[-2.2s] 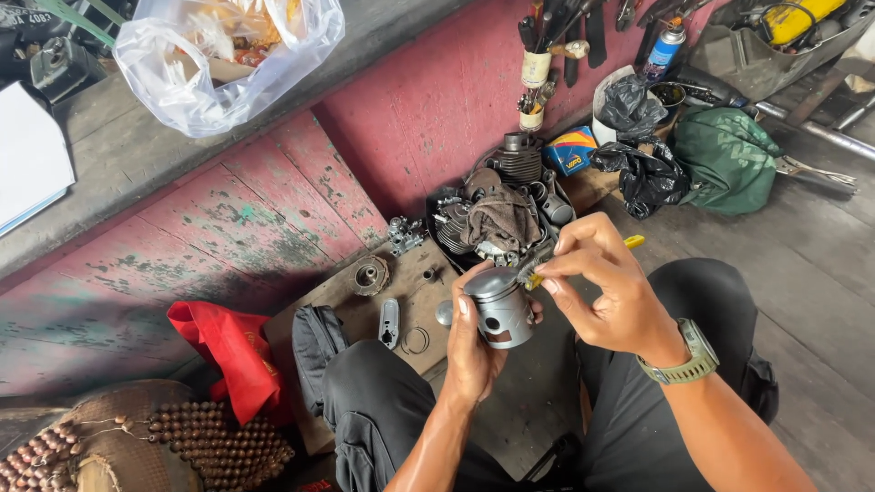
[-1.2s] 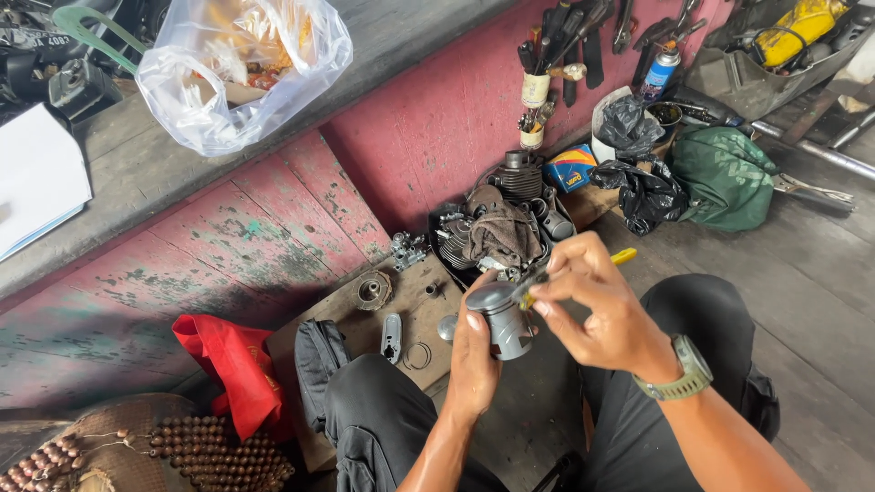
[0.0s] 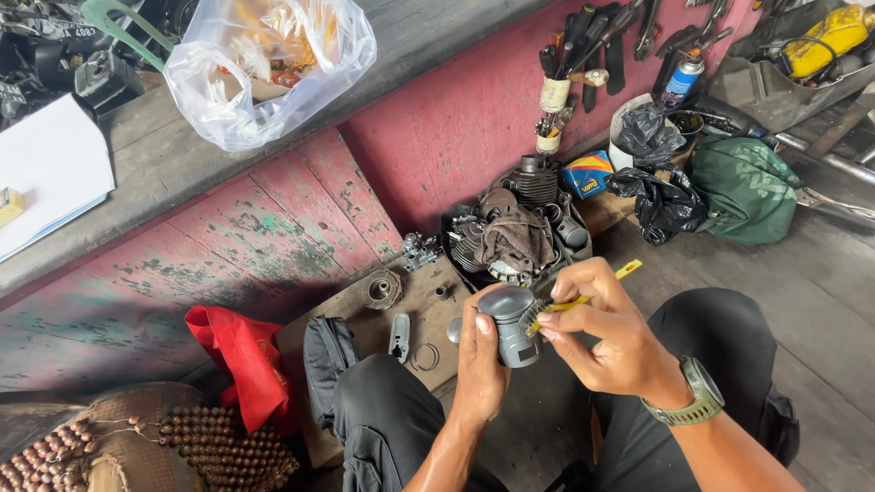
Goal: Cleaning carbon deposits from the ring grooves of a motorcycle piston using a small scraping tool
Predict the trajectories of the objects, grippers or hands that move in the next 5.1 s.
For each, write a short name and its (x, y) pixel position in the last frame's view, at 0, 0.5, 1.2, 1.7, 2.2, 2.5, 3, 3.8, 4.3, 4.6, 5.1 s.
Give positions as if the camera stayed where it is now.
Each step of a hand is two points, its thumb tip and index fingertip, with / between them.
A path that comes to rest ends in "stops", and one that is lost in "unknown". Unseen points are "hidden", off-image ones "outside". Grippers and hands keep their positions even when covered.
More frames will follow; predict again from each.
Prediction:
yellow-handled scraping tool: (578, 301) (584, 290) (584, 296) (584, 299) (596, 288) (601, 288) (592, 287) (579, 298) (572, 292) (572, 291) (582, 294)
left hand: (482, 317)/(511, 291) (478, 317)/(511, 288) (481, 316)/(509, 283) (483, 316)/(512, 286) (483, 318)/(510, 286) (490, 317)/(507, 278) (481, 315)/(504, 276) (467, 317)/(496, 276) (464, 307)/(503, 279) (462, 306)/(502, 279) (463, 307)/(515, 285)
right hand: (548, 328)/(547, 329) (555, 316)/(559, 318) (551, 326)/(546, 319) (551, 330)/(547, 323) (562, 313)/(556, 309) (565, 312)/(565, 311) (557, 311)/(559, 312) (547, 315)/(540, 308) (542, 308)/(533, 301) (550, 298)/(540, 293) (554, 302)/(547, 301)

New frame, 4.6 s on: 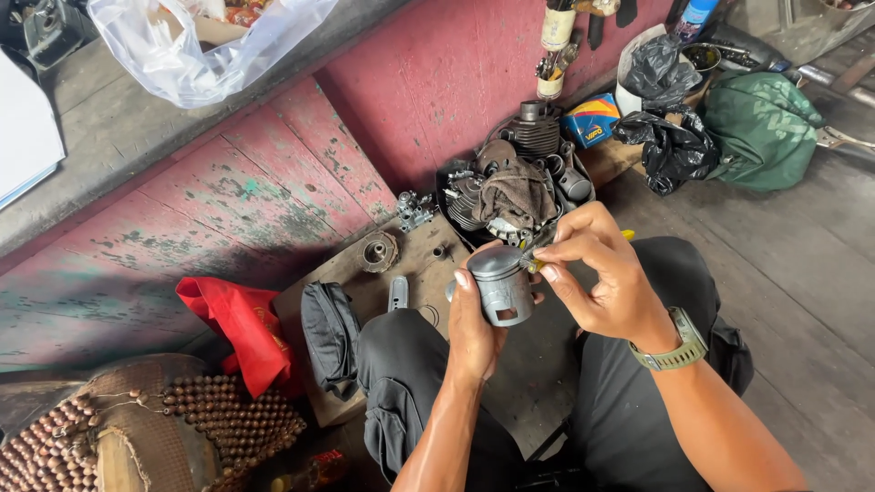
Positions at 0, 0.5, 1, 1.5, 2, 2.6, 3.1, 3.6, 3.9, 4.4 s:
silver motorcycle piston: (500, 286) (500, 291) (498, 298) (496, 298) (497, 298) (488, 300) stops
left hand: (456, 272)/(499, 241) (457, 273)/(512, 246) (453, 279)/(515, 256) (449, 277)/(513, 254) (453, 275)/(510, 251) (436, 282)/(504, 263) (443, 277)/(497, 261) (442, 278)/(493, 258) (447, 278)/(492, 258) (441, 281)/(485, 259)
right hand: (551, 261)/(540, 256) (555, 265)/(547, 265) (553, 271)/(546, 278) (538, 279)/(529, 283) (533, 288)/(525, 294) (550, 271)/(547, 271) (532, 286)/(523, 293) (535, 277)/(527, 286) (532, 280)/(523, 292) (534, 276)/(530, 289)

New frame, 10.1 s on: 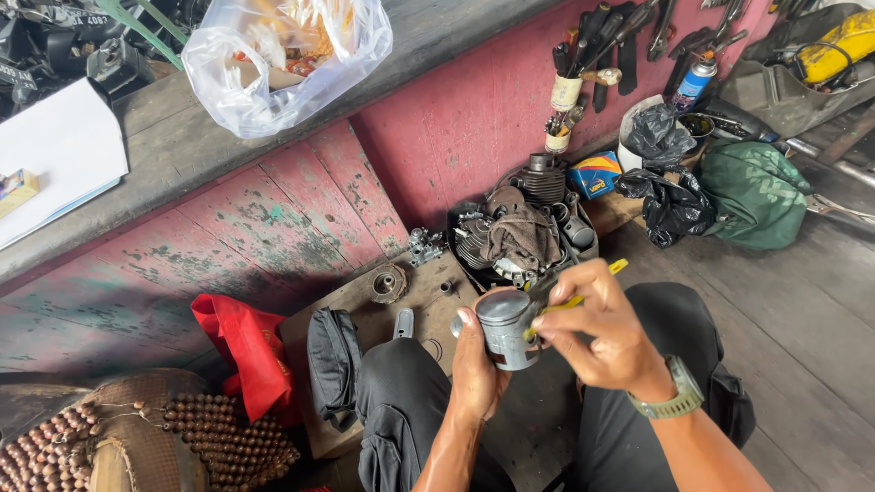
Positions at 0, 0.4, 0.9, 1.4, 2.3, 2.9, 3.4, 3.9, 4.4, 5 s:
yellow-handled scraping tool: (573, 301) (585, 291) (571, 304) (577, 297) (582, 294) (591, 293) (586, 302) (590, 300) (594, 298) (600, 298)
right hand: (546, 327)/(540, 326) (558, 314)/(548, 309) (546, 331)/(537, 327) (551, 321)/(542, 313) (555, 318)/(544, 314) (563, 314)/(550, 313) (556, 329)/(544, 327) (562, 326)/(550, 321) (565, 319)/(554, 317) (570, 322)/(557, 319)

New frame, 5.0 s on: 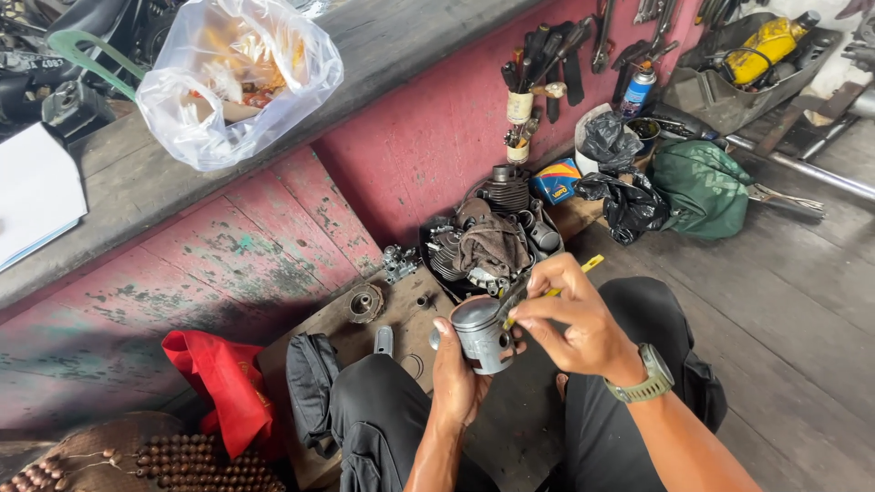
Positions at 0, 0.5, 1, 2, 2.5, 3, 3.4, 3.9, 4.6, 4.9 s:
yellow-handled scraping tool: (551, 294) (545, 304) (555, 292) (538, 305) (545, 298) (544, 302) (550, 295) (540, 308) (550, 297) (547, 300)
right hand: (526, 318)/(515, 317) (519, 333)/(509, 335) (528, 313)/(516, 309) (516, 331)/(505, 331) (521, 320)/(510, 317) (520, 328)/(509, 328) (525, 316)/(512, 315) (515, 335)/(505, 336) (524, 320)/(513, 319) (522, 323)/(510, 323)

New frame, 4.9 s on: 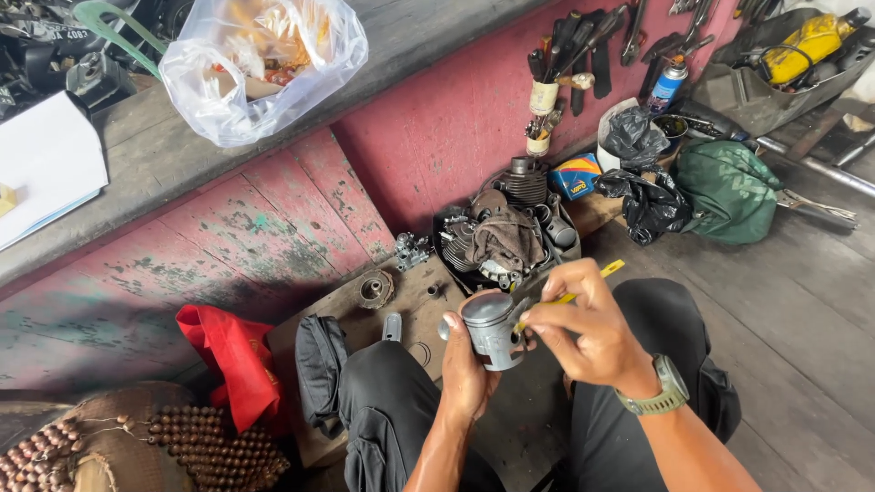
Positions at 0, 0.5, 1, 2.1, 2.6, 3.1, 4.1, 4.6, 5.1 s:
left hand: (450, 314)/(504, 297) (453, 315)/(504, 296) (449, 323)/(498, 296) (443, 319)/(487, 288) (449, 316)/(493, 282) (447, 319)/(494, 284) (444, 320)/(498, 288) (450, 317)/(489, 286) (454, 318)/(482, 286)
right hand: (539, 320)/(527, 319) (529, 333)/(518, 333) (540, 316)/(527, 312) (526, 329)/(519, 332) (524, 328)/(514, 336) (537, 309)/(529, 317) (535, 307)/(523, 313) (531, 317)/(518, 325) (534, 304)/(524, 312)

